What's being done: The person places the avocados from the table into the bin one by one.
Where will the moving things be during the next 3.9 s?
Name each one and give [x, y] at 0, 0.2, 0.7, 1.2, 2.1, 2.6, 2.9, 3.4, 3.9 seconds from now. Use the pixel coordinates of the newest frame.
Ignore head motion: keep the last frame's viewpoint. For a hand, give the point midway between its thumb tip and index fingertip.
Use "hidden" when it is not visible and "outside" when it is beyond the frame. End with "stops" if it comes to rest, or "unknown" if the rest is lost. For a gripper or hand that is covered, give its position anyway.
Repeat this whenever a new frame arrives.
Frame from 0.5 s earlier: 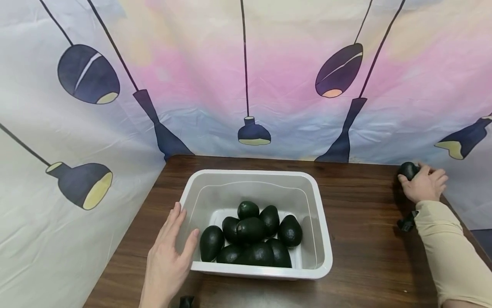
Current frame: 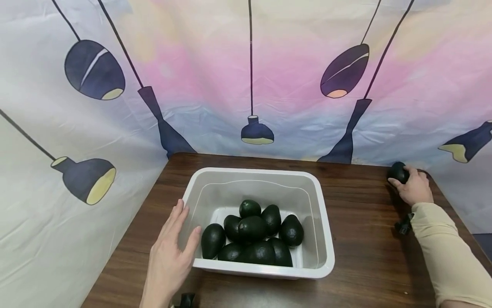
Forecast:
dark green avocado: [398, 173] [398, 174] [405, 173] [410, 164] [400, 152] [381, 155] [377, 157] [357, 166] [310, 194]
right hand: [395, 171] [396, 173] [405, 172] [412, 165] [406, 160] [388, 164] [385, 165] [364, 173] [322, 186]

